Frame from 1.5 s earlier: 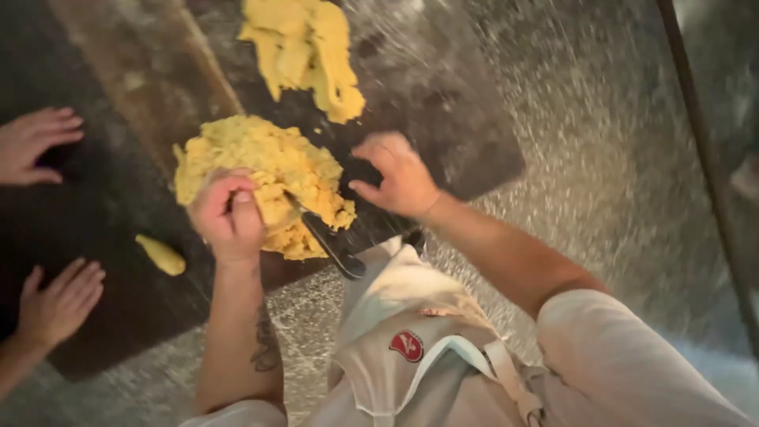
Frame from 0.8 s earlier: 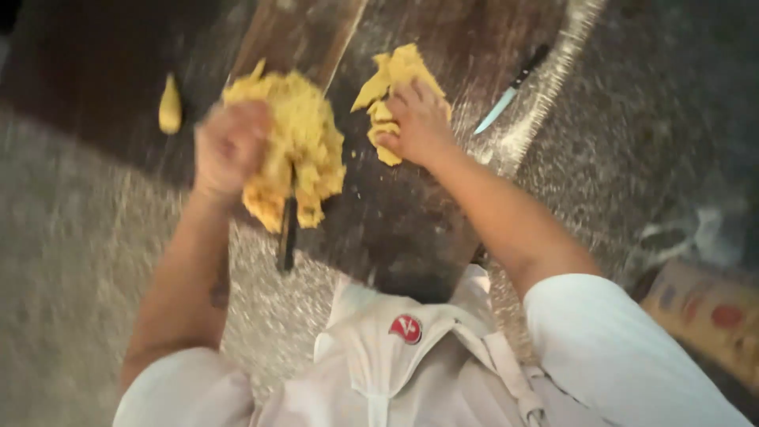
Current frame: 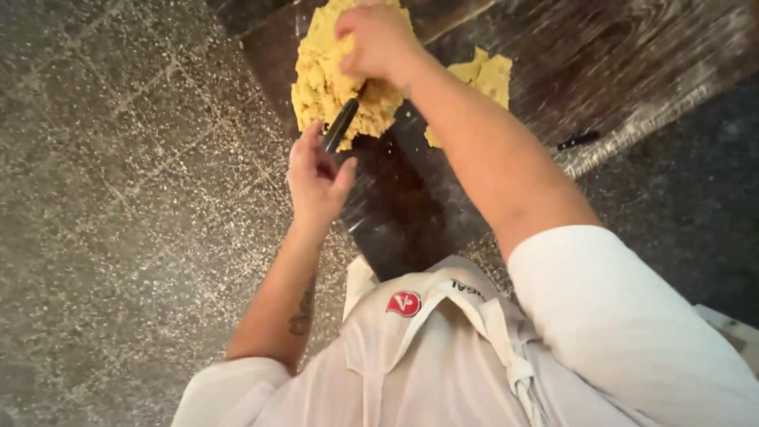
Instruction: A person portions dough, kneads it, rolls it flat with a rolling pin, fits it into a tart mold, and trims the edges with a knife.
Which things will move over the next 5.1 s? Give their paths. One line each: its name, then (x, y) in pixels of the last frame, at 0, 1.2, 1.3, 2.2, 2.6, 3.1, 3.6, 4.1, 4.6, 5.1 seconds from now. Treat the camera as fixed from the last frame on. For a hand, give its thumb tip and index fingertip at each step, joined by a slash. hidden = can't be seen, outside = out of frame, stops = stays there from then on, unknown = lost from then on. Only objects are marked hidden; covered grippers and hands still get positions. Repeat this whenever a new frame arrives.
small portion of yellow dough: (477, 90) (494, 92) (493, 94) (494, 92) (497, 92) (555, 93) (546, 106) (544, 120) stops
small black-handled paring knife: (567, 144) (567, 144) (567, 144) (567, 144) (567, 144) (565, 150) (660, 47) (682, 30) stops
large black-handled knife: (340, 123) (340, 123) (340, 123) (340, 123) (340, 123) (340, 123) (340, 123) (344, 112) (349, 95) hidden
left hand: (349, 160)/(318, 125) (498, 102)/(485, 73) (500, 97)/(483, 72) (497, 101)/(458, 87) (501, 85)/(478, 83) (562, 122)/(572, 77) (581, 84)/(569, 69) (565, 114)/(527, 92) (370, 81)/(340, 90) (397, 80)/(344, 46)
right hand: (343, 65)/(336, 39) (618, 115)/(619, 117) (609, 113)/(607, 105) (498, 121)/(481, 87) (485, 87)/(487, 86) (593, 150)/(587, 143) (706, 54)/(703, 43) (633, 72)/(625, 55) (513, 120)/(497, 106) (615, 87)/(612, 71)

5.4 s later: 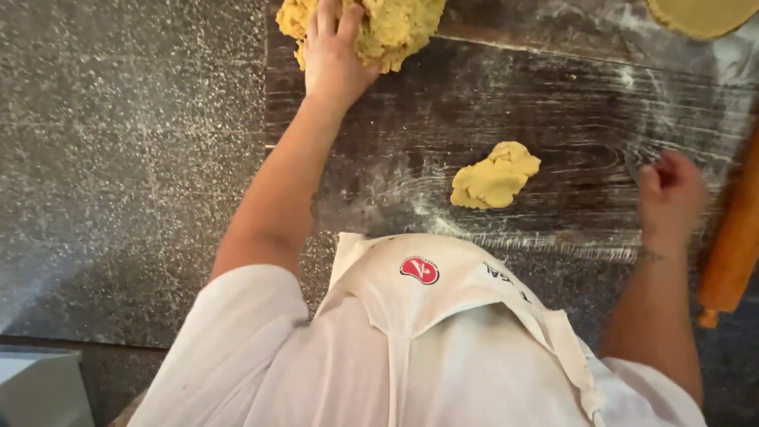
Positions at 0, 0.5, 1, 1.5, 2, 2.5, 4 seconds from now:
small portion of yellow dough: (495, 177) (495, 177) (495, 177) (495, 177) (495, 177) (515, 173) (498, 165)
rough chunk of yellow dough: hidden hidden hidden (355, 61) (375, 103) hidden (525, 92)
left hand: (378, 62)/(357, 12) (360, 74)/(353, 47) (346, 89)/(351, 22) (344, 83)/(356, 28) (378, 98)/(363, 89) (501, 213)/(540, 156) (362, 212)/(359, 194)
right hand: (646, 168)/(659, 152) (508, 142)/(507, 115) (545, 185)/(553, 162) (559, 179)/(562, 173) (560, 177)/(564, 174) (553, 183)/(558, 174) (563, 45)/(526, 58)

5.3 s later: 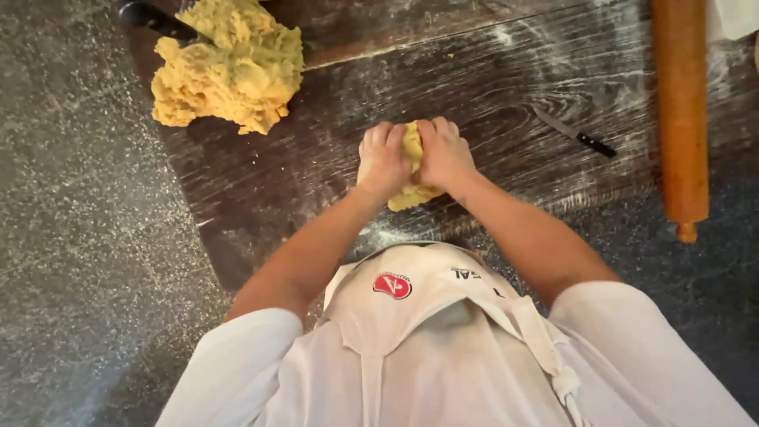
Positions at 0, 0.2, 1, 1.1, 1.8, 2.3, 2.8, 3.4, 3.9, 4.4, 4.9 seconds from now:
small portion of yellow dough: (412, 166) (414, 166) (409, 188) (418, 187) (418, 193) (417, 200) (404, 191) (395, 201) (395, 201) (437, 186) (422, 175)
left hand: (401, 157)/(403, 130) (399, 144)/(402, 122) (432, 203)/(429, 168) (436, 215)/(435, 176) (356, 204)/(357, 195) (430, 220)/(404, 167) (349, 148)/(352, 103) (285, 100)/(272, 59) (281, 99)/(266, 65) (413, 234)/(430, 185) (445, 212)/(454, 168)
right hand: (412, 183)/(419, 128) (413, 169)/(418, 125) (419, 206)/(426, 202) (419, 217)/(428, 208) (419, 114)/(427, 71) (414, 225)/(412, 176) (408, 209)/(414, 169) (261, 103)/(259, 70) (396, 168)/(404, 164) (389, 213)/(397, 191) (416, 207)/(418, 168)

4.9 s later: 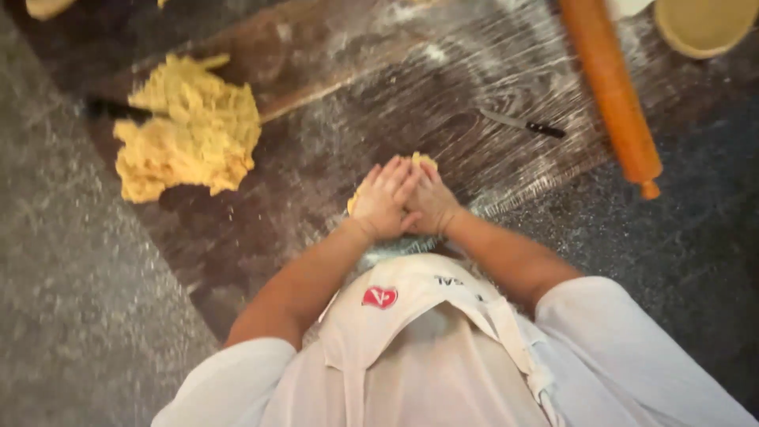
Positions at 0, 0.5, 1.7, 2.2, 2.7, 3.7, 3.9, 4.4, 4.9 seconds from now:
small portion of yellow dough: (394, 187) (399, 183) (394, 161) (398, 198) (405, 186) (412, 175) (409, 173) (403, 159) (390, 125)
left hand: (423, 217)/(421, 173) (395, 206)/(366, 178) (386, 119)/(385, 132) (414, 221)/(416, 204) (420, 144)/(403, 109) (425, 193)/(409, 158) (416, 184)/(399, 148) (411, 161)/(401, 142) (395, 86)/(380, 72)
right hand: (394, 219)/(387, 181) (406, 170)/(415, 165) (383, 99)/(376, 83) (414, 209)/(407, 192) (399, 137)/(403, 108) (448, 45)/(435, 50) (416, 140)/(408, 126) (406, 153)/(411, 142) (391, 84)/(398, 58)

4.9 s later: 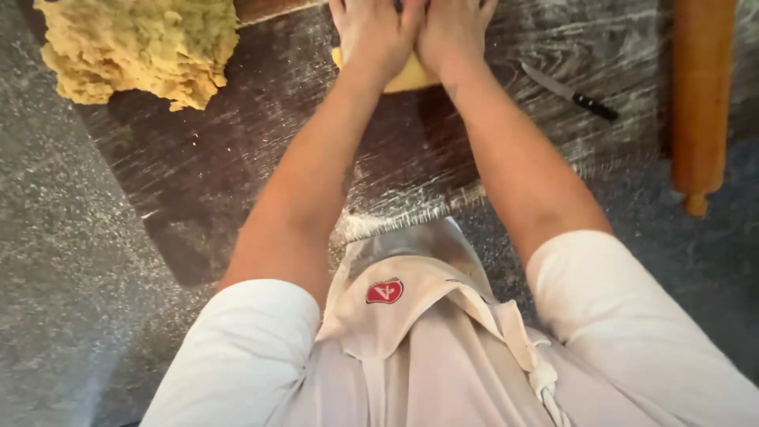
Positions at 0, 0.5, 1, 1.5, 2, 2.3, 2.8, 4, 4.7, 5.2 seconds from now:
small portion of yellow dough: (401, 65) (404, 87) (387, 103) (404, 131) (416, 133) (402, 137) (390, 136) (408, 118) (361, 102) (362, 128)
left hand: (413, 11)/outside (425, 78)/(407, 61) (409, 121)/(388, 66) (426, 217)/(417, 149) (397, 169)/(388, 118) (367, 158)/(354, 114) (409, 188)/(394, 125) (391, 138)/(389, 86) (335, 134)/(325, 90) (342, 62)/(345, 55)
right hand: (409, 7)/outside (413, 74)/(426, 57) (396, 112)/(395, 71) (418, 204)/(423, 132) (434, 134)/(441, 97) (426, 150)/(442, 118) (412, 165)/(419, 117) (438, 105)/(440, 82) (359, 79)/(350, 55) (375, 110)/(374, 63)

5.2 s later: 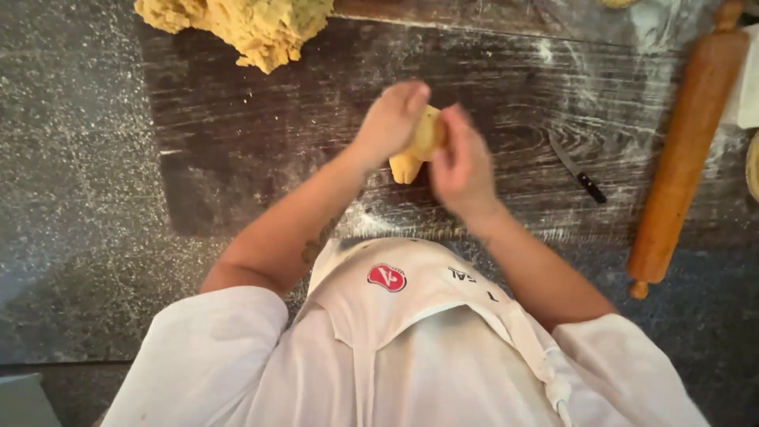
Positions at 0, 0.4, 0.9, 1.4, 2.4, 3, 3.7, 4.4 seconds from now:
small portion of yellow dough: (416, 142) (413, 127) (412, 144) (408, 141) (408, 168) (406, 177) (418, 171) (441, 139)
left hand: (420, 83)/(417, 76) (415, 86)/(416, 78) (402, 150)/(405, 135) unknown
right hand: (439, 133)/(452, 95) (432, 85)/(431, 62) (427, 129)/(425, 108) (411, 72)/(435, 39) (408, 186)/(414, 155) (415, 185)/(437, 145) (421, 157)/(444, 127) (408, 168)/(419, 129)

